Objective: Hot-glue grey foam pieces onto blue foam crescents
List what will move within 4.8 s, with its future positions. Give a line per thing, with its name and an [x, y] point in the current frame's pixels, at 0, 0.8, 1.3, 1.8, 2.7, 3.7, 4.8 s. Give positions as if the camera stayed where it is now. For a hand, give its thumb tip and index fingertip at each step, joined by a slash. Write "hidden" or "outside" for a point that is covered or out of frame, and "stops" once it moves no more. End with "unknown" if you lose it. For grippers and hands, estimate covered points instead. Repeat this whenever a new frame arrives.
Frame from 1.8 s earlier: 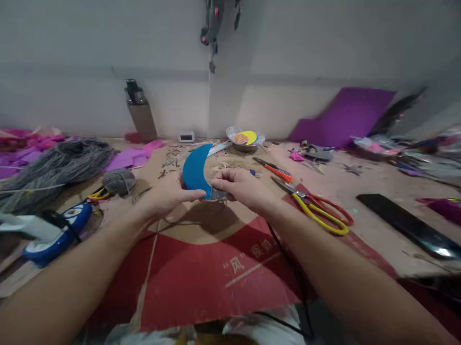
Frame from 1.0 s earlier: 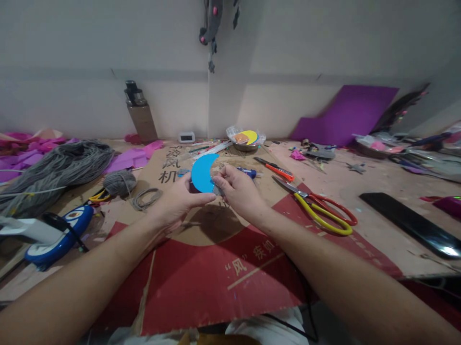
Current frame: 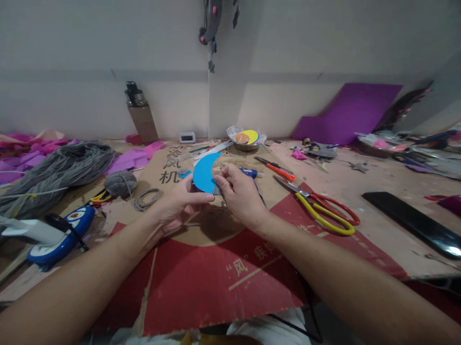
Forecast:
blue foam crescent: [203, 172] [202, 168] [190, 196] [190, 195] [192, 189] [174, 174] [181, 172]
blue hot glue gun: [247, 173] [247, 173] [247, 173] [247, 173] [247, 173] hidden [219, 165]
grey yarn strand: [218, 192] [217, 195] [218, 181] [218, 179] [212, 185] [206, 196] [205, 194]
left hand: [217, 196]/[213, 180] [217, 196]/[212, 184] [201, 183]/[198, 173] [195, 172]/[193, 181] [206, 183]/[206, 186] [188, 168]/[186, 172] [193, 167]/[191, 170]

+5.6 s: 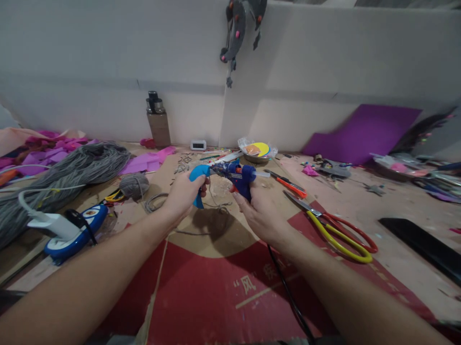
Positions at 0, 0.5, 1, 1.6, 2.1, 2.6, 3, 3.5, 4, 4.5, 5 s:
blue foam crescent: [197, 178] [195, 177] [197, 177] [197, 178] [194, 176] [198, 179] [198, 175] [193, 175] [200, 179] [209, 184] [212, 184]
blue hot glue gun: [239, 174] [237, 176] [241, 174] [242, 174] [237, 176] [250, 181] [260, 184] [271, 188] stops
grey yarn strand: [216, 204] [216, 203] [216, 204] [217, 204] [217, 203] [218, 208] [220, 198] [217, 178] [222, 176] [231, 182] [236, 184]
left hand: [208, 177]/[207, 180] [207, 176]/[206, 178] [208, 178]/[207, 181] [209, 178]/[208, 180] [206, 175]/[204, 177] [211, 177]/[209, 180] [214, 172]/[211, 176] [208, 171]/[205, 174] [214, 179]/[212, 181] [219, 188]/[220, 191] [225, 186]/[222, 191]

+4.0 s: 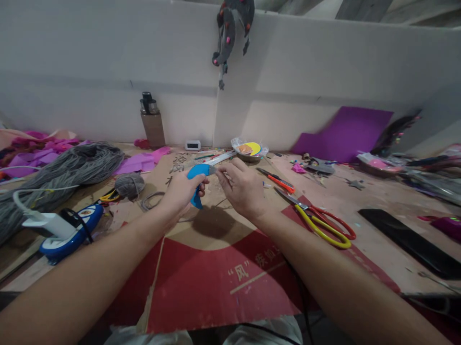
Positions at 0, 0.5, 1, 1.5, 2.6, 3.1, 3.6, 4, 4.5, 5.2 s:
blue foam crescent: [195, 177] [204, 181] [206, 181] [206, 181] [205, 182] [202, 177] [202, 179] [202, 180] [205, 175] [202, 172]
grey yarn strand: [216, 173] [224, 179] [228, 181] [230, 186] [231, 190] [228, 185] [229, 189] [229, 189] [230, 189] [219, 188]
left hand: [208, 177]/[207, 179] [213, 185]/[214, 188] [218, 183]/[216, 188] [223, 185]/[212, 189] [225, 186]/[218, 189] [219, 179]/[214, 181] [219, 180]/[214, 181] [219, 181]/[213, 179] [216, 176]/[208, 166] [213, 179]/[213, 178]
right hand: [219, 171]/[218, 175] [224, 169]/[225, 175] [229, 166]/[230, 174] [228, 169]/[229, 177] [225, 170]/[228, 180] [226, 169]/[230, 181] [222, 177]/[229, 183] [223, 177]/[229, 181] [226, 173]/[231, 179] [223, 184]/[219, 183]

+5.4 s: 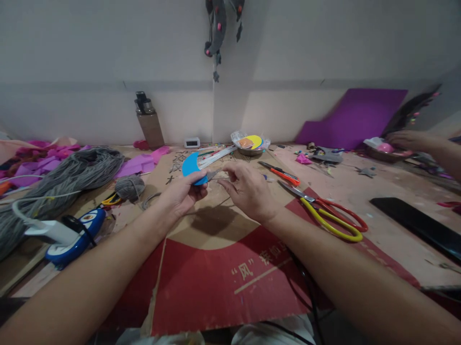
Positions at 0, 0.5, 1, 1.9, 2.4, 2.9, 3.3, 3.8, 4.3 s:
blue foam crescent: [192, 168] [191, 169] [187, 166] [177, 165] [175, 165] [179, 164] [177, 163] [182, 162] [181, 161]
blue hot glue gun: hidden hidden hidden [252, 178] [250, 159] [236, 172] stops
grey yarn strand: [215, 180] [215, 187] [211, 182] [212, 198] stops
left hand: [208, 173]/[206, 172] [212, 173]/[206, 177] [208, 170]/[203, 169] [197, 165]/[190, 165] [193, 165]/[185, 168] [195, 166]/[191, 169] [194, 165]/[190, 170] [200, 167]/[196, 171] [199, 166]/[194, 172]
right hand: [221, 180]/[220, 175] [218, 185]/[217, 187] [217, 185]/[216, 187] [254, 188]/[259, 187] [242, 175]/[244, 166] [231, 190]/[229, 176] stops

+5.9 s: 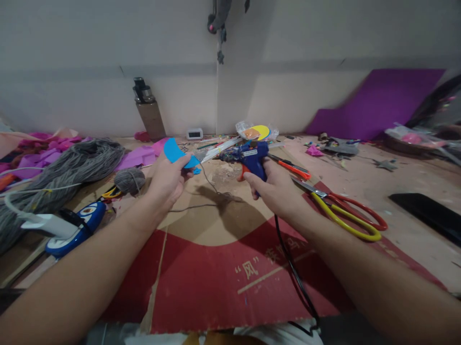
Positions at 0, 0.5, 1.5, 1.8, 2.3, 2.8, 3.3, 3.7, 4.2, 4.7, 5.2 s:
blue foam crescent: [175, 154] [177, 152] [181, 156] [187, 156] [199, 157] [201, 156] [204, 154] [204, 153] [208, 157] [208, 150] [209, 150]
blue hot glue gun: [251, 156] [246, 175] hidden hidden hidden hidden hidden hidden hidden hidden hidden
grey yarn strand: [215, 191] [215, 191] [212, 178] [215, 176] [222, 175] [227, 178] [231, 182] [230, 184] [233, 184] [229, 183] [228, 184]
left hand: [193, 155]/[187, 159] [198, 154]/[190, 159] [203, 160]/[194, 161] [209, 164]/[201, 167] [215, 170]/[211, 174] [217, 171]/[206, 182] [218, 173]/[215, 177] [219, 175]/[217, 173] [228, 184]/[224, 162] [222, 183]/[218, 168] [220, 184]/[217, 170]
right hand: [245, 173]/[245, 170] [242, 168]/[251, 166] [214, 173]/[212, 176] [217, 169]/[218, 173] [223, 166]/[221, 171] [220, 165]/[222, 171] [219, 167]/[229, 174] [219, 166]/[228, 175] [219, 165]/[227, 173] [219, 167]/[227, 174] [217, 170]/[221, 174]

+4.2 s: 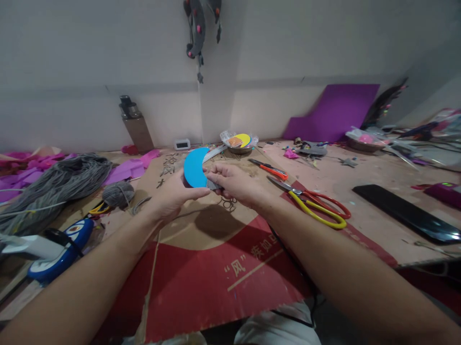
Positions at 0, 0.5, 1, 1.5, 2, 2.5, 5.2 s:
blue foam crescent: [194, 168] [194, 161] [195, 161] [198, 164] [189, 182] [195, 196] [179, 184]
grey yarn strand: [218, 191] [215, 189] [214, 190] [217, 191] [210, 191] [209, 191] [199, 203]
left hand: [213, 190]/[209, 171] [208, 190]/[204, 177] [206, 192]/[203, 179] [209, 191]/[203, 172] [192, 167]/[202, 183] [204, 179]/[203, 179] [186, 169]/[184, 172]
right hand: [205, 174]/[213, 181] [204, 176]/[213, 182] [202, 178]/[207, 182] [206, 176]/[215, 184] [208, 177]/[208, 180] [210, 181]/[205, 179] [219, 186]/[221, 173]

